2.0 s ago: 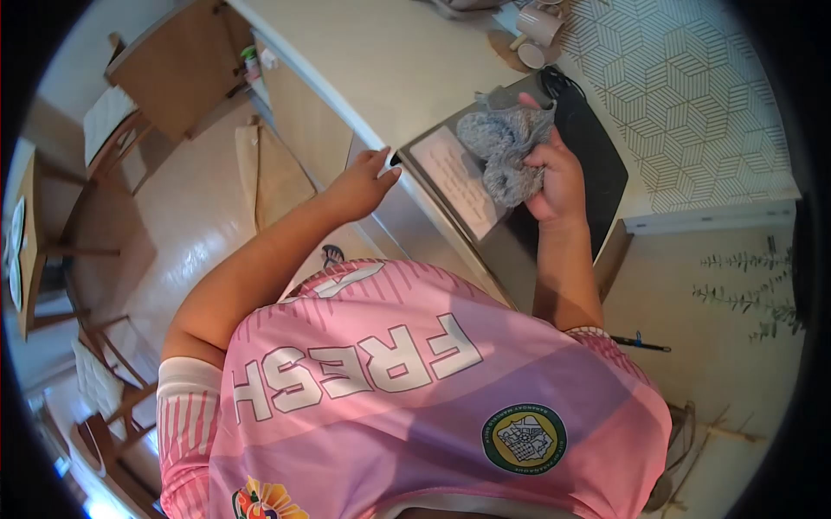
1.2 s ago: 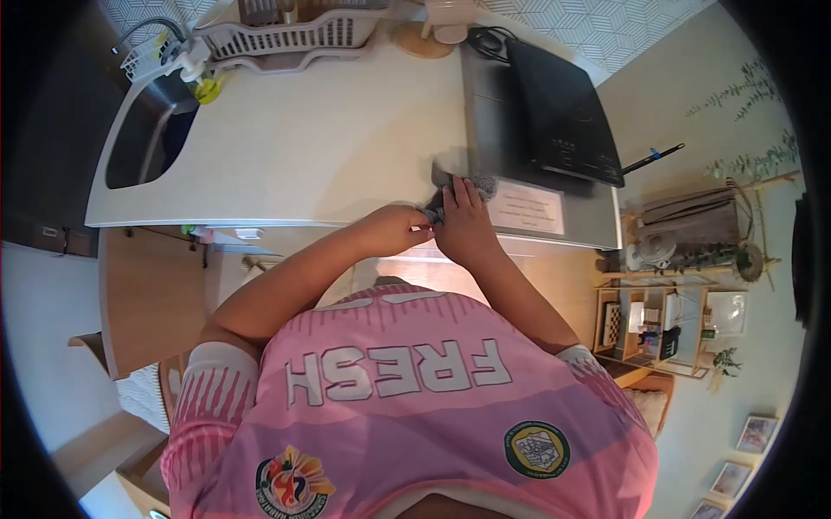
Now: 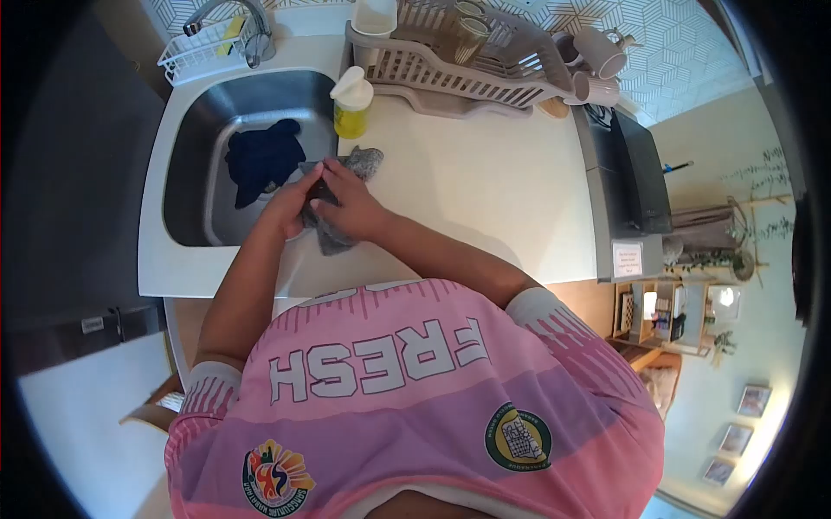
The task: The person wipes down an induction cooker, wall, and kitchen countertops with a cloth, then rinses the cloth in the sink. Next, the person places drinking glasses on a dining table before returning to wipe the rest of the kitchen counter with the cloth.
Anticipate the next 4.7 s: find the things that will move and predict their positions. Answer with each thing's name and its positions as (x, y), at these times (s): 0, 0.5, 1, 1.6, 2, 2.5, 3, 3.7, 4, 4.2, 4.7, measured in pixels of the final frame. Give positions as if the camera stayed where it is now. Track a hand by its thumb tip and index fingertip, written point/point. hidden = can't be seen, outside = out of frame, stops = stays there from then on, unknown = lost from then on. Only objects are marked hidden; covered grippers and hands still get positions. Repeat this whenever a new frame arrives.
gray cleaning cloth: (335, 197) (307, 173) (327, 139) (334, 148) (331, 143) (332, 141) (335, 142) (273, 118) (252, 120) (241, 118) (242, 108)
left hand: (315, 164)/(326, 172) (293, 140)/(313, 131) (306, 98)/(332, 103) (320, 99)/(347, 106) (320, 98)/(346, 103) (322, 96)/(346, 98) (324, 98)/(345, 100) (260, 108)/(271, 97) (242, 114)/(248, 106) (228, 108)/(238, 101) (233, 107)/(234, 102)
right hand: (321, 208)/(326, 171) (335, 45)/(329, 46) (333, 61)/(327, 64) (333, 71)/(329, 75) (330, 74)/(330, 74) (331, 66)/(336, 66) (327, 62)/(336, 64) (250, 49)/(247, 42) (245, 56)/(252, 41) (242, 56)/(252, 42) (248, 52)/(251, 44)

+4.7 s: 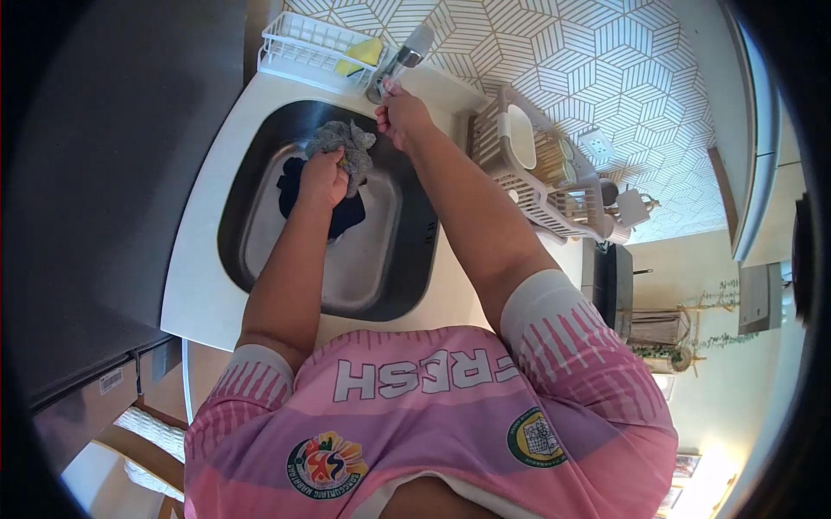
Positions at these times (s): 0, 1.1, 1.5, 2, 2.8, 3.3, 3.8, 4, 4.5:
gray cleaning cloth: (347, 151) (346, 172) (343, 177) (338, 156) (344, 176) (339, 168) (318, 197) (349, 175) (348, 171)
left hand: (339, 144)/(336, 137) (333, 143)/(335, 151) (341, 139)/(347, 148) (307, 139)/(327, 138) (330, 146)/(343, 154) (342, 153)/(337, 155) (314, 161)/(325, 164) (342, 156)/(351, 162) (342, 150)/(350, 155)
right hand: (384, 94)/(382, 83) (380, 116)/(381, 93) (355, 133)/(352, 119) (345, 139)/(339, 133) (323, 127)/(334, 133) (341, 140)/(325, 151) (304, 194)/(308, 184) (329, 147)/(340, 150) (352, 135)/(364, 134)

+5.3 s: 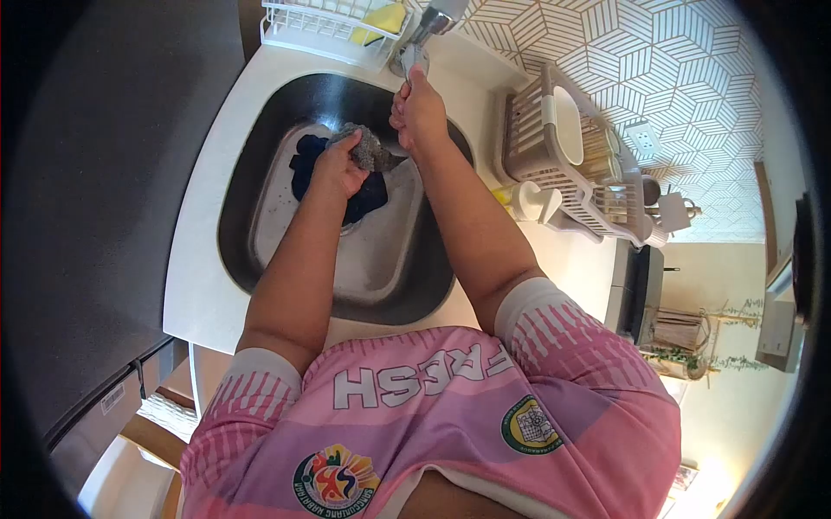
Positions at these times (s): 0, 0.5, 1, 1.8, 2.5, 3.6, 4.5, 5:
gray cleaning cloth: (369, 149) (352, 156) (370, 152) (354, 133) (364, 140) (352, 149) (363, 167) (336, 146)
left hand: (358, 130)/(359, 128) (341, 127)/(350, 127) (359, 141)/(359, 142) (351, 108)/(349, 114) (355, 138)/(364, 142) (327, 123)/(344, 125) (360, 120)/(355, 125) (328, 128)/(347, 125)
right hand: (417, 66)/(404, 91) (350, 98)/(348, 118) (330, 103)/(333, 124) (365, 129)/(361, 139) (345, 126)/(354, 120) (364, 111)/(355, 120) (357, 124)/(350, 124) (312, 147)/(329, 141)

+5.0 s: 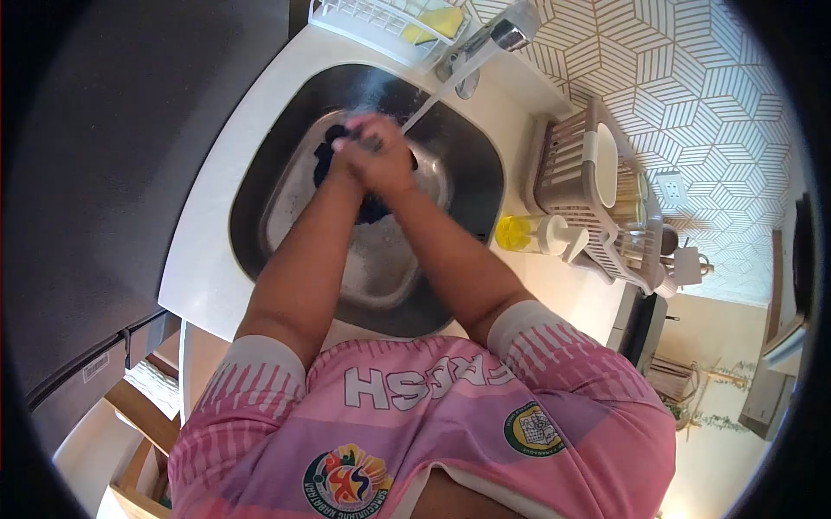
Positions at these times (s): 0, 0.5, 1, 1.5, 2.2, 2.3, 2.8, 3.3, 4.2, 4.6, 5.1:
gray cleaning cloth: (369, 143) (377, 142) (389, 161) (376, 143) (380, 165) (389, 159) (380, 149) (394, 131) (378, 148) (396, 154) (381, 166)
left hand: (363, 123)/(382, 122) (361, 127)/(381, 129) (386, 123)/(371, 133) (349, 118)/(371, 115) (372, 118)/(388, 130) (384, 115)/(393, 129) (373, 101)/(376, 104) (404, 156)/(399, 152) (352, 119)/(375, 116) (386, 124)/(404, 130) (385, 127)/(378, 128)
right hand: (346, 140)/(364, 137) (358, 130)/(373, 140) (399, 106)/(377, 120) (381, 125)/(379, 113) (372, 121)/(378, 124) (387, 116)/(389, 120) (394, 129)/(388, 137) (385, 109)/(391, 117) (367, 133)/(375, 116) (383, 110)/(394, 108) (372, 150)/(375, 126)

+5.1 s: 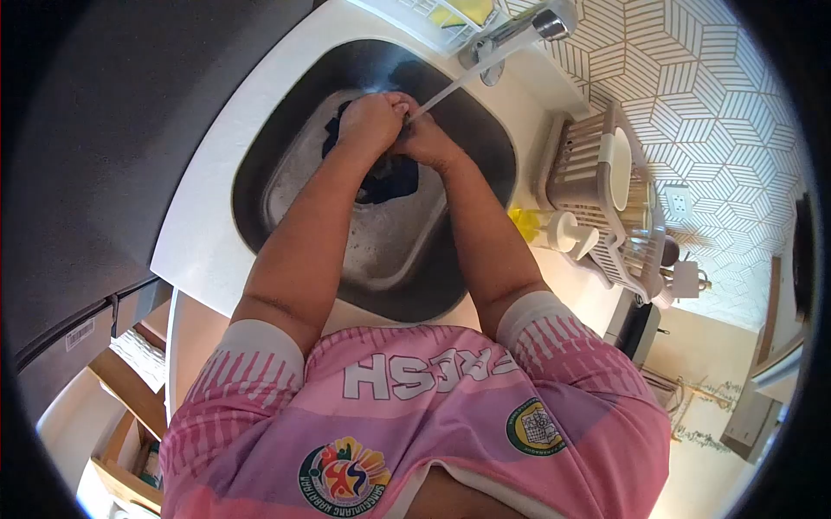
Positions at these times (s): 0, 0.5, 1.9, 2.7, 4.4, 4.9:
gray cleaning cloth: (395, 145) (372, 119) (402, 135) (430, 169) (378, 234) (490, 288)
left hand: (403, 106)/(395, 106) (342, 89)/(349, 94) (410, 116)/(412, 121) (455, 172)/(450, 175) (378, 276)/(366, 230) (484, 330)/(513, 278)
right hand: (387, 128)/(391, 104) (394, 116)/(400, 97) (447, 91)/(437, 78) (466, 144)/(453, 132) (481, 264)/(468, 240) (658, 236)/(671, 231)

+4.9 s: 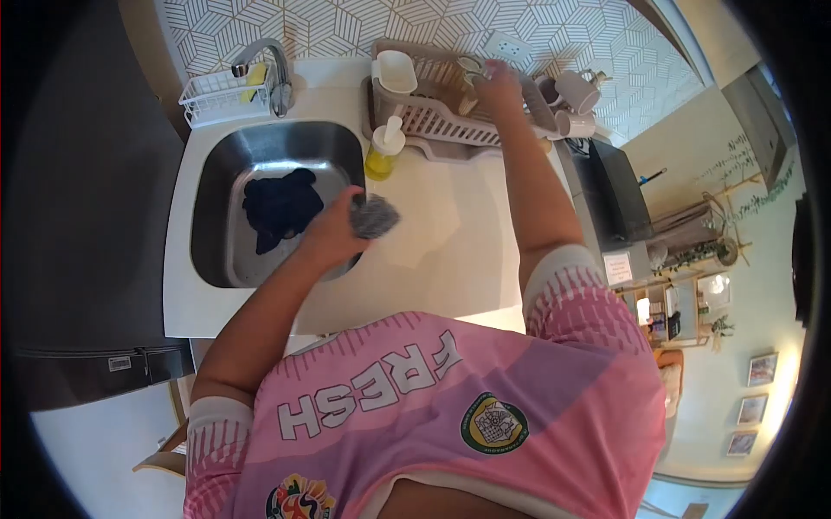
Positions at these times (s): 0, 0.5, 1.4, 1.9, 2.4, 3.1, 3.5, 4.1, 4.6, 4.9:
gray cleaning cloth: (373, 217) (459, 217) (459, 217) hidden hidden hidden hidden hidden hidden hidden
amber drinking glass: (469, 95) (469, 95) (452, 60) outside outside outside hidden hidden hidden hidden
amber drinking glass: (464, 71) (458, 74) (561, 99) (410, 424) outside outside hidden hidden hidden hidden
left hand: (369, 240)/(357, 192) (467, 169)/(455, 136) (426, 80)/(434, 78) outside outside outside unknown
right hand: (472, 79)/(484, 66) (449, 67)/(457, 59) (580, 121)/(551, 103) (452, 400)/(367, 398) outside outside unknown

